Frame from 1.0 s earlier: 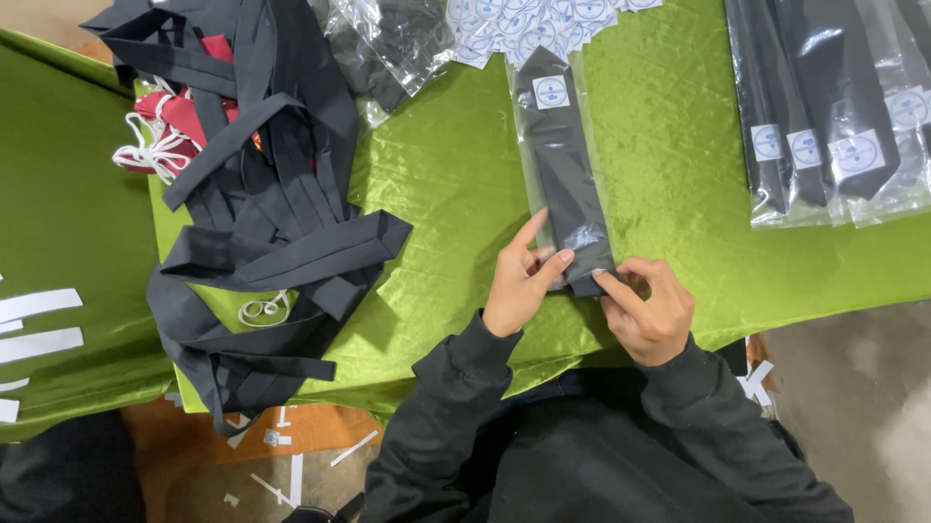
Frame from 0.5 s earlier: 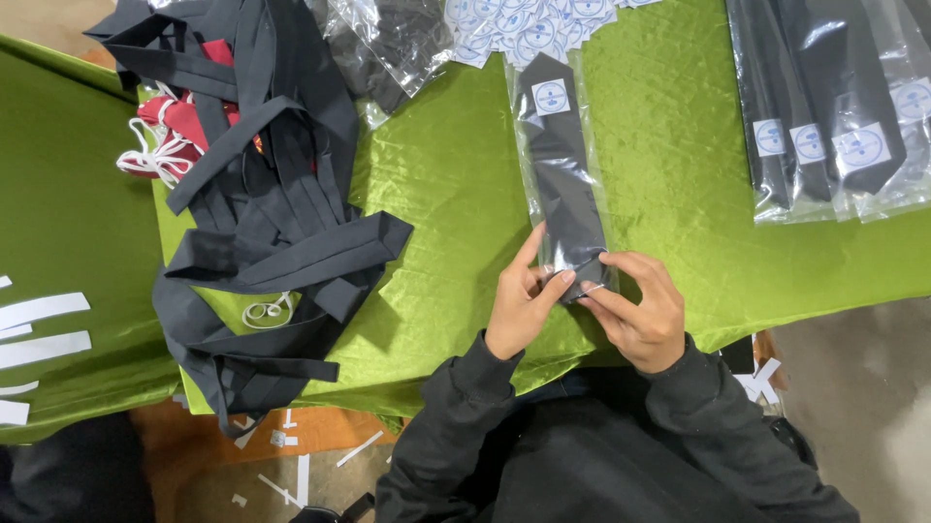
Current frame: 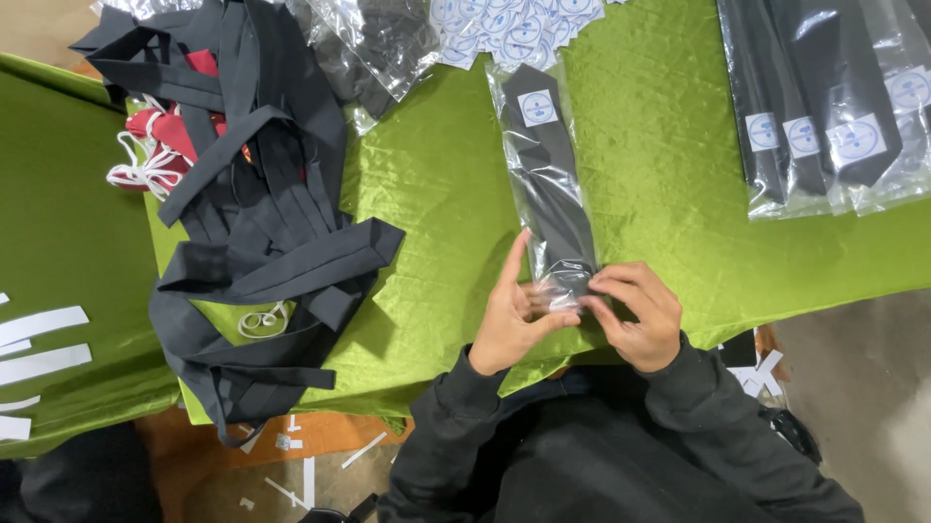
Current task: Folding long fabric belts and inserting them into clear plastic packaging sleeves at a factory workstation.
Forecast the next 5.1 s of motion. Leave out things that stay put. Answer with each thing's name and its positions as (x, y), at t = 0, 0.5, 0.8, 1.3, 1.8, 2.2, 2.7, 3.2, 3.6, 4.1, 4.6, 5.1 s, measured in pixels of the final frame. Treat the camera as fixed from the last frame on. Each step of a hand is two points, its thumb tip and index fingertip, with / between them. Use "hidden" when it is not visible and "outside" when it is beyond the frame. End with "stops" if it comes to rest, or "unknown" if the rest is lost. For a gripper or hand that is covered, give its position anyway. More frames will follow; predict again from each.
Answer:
dark necktie in clear plastic sleeve: (548, 183) (527, 192) (524, 182) (525, 182) (526, 173) (531, 174) (514, 188) (526, 192) (525, 183) (524, 190) (527, 195) (503, 204)
left hand: (577, 318)/(519, 221) (431, 287)/(411, 244) (481, 291)/(475, 258) (506, 296)/(501, 265) (481, 305)/(497, 264) (449, 288)/(476, 261) (432, 285)/(418, 257) (454, 300)/(443, 276) (496, 303)/(490, 273) (479, 309)/(489, 270) (460, 308)/(472, 281) (431, 292)/(427, 268)
right hand: (580, 290)/(589, 283) (578, 296)/(571, 291) (532, 280)/(518, 268) (509, 207)/(485, 180) (572, 119)/(563, 79) (613, 76)/(602, 56) (695, 24)/(674, 25) (596, 102)/(595, 98) (483, 285)/(454, 259) (540, 146)/(531, 105) (601, 82)/(586, 71) (588, 96)/(586, 78)

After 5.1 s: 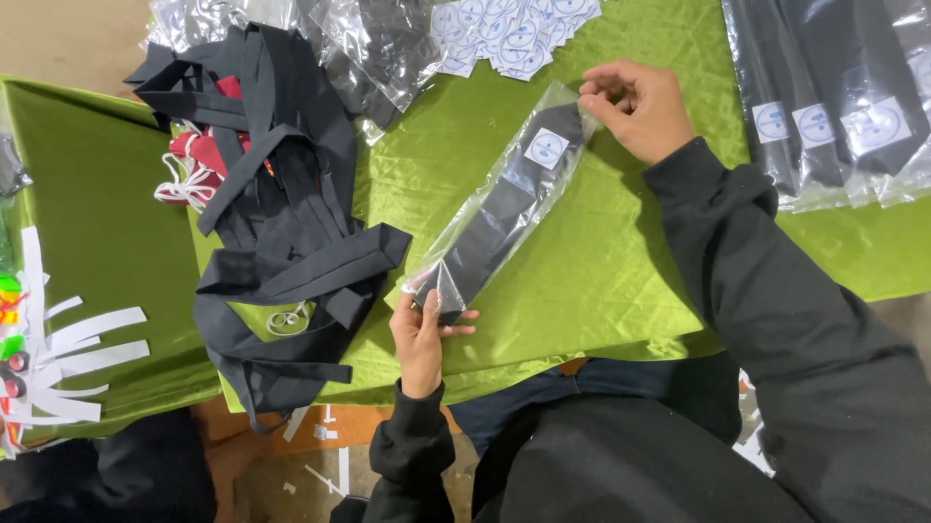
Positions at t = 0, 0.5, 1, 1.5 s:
left hand: (435, 295)/(432, 272) (419, 316)/(392, 282) (477, 314)/(467, 284) (472, 313)/(475, 288)
right hand: (585, 97)/(584, 79) (580, 104)/(583, 96) (484, 267)/(458, 244) (509, 204)/(492, 169)

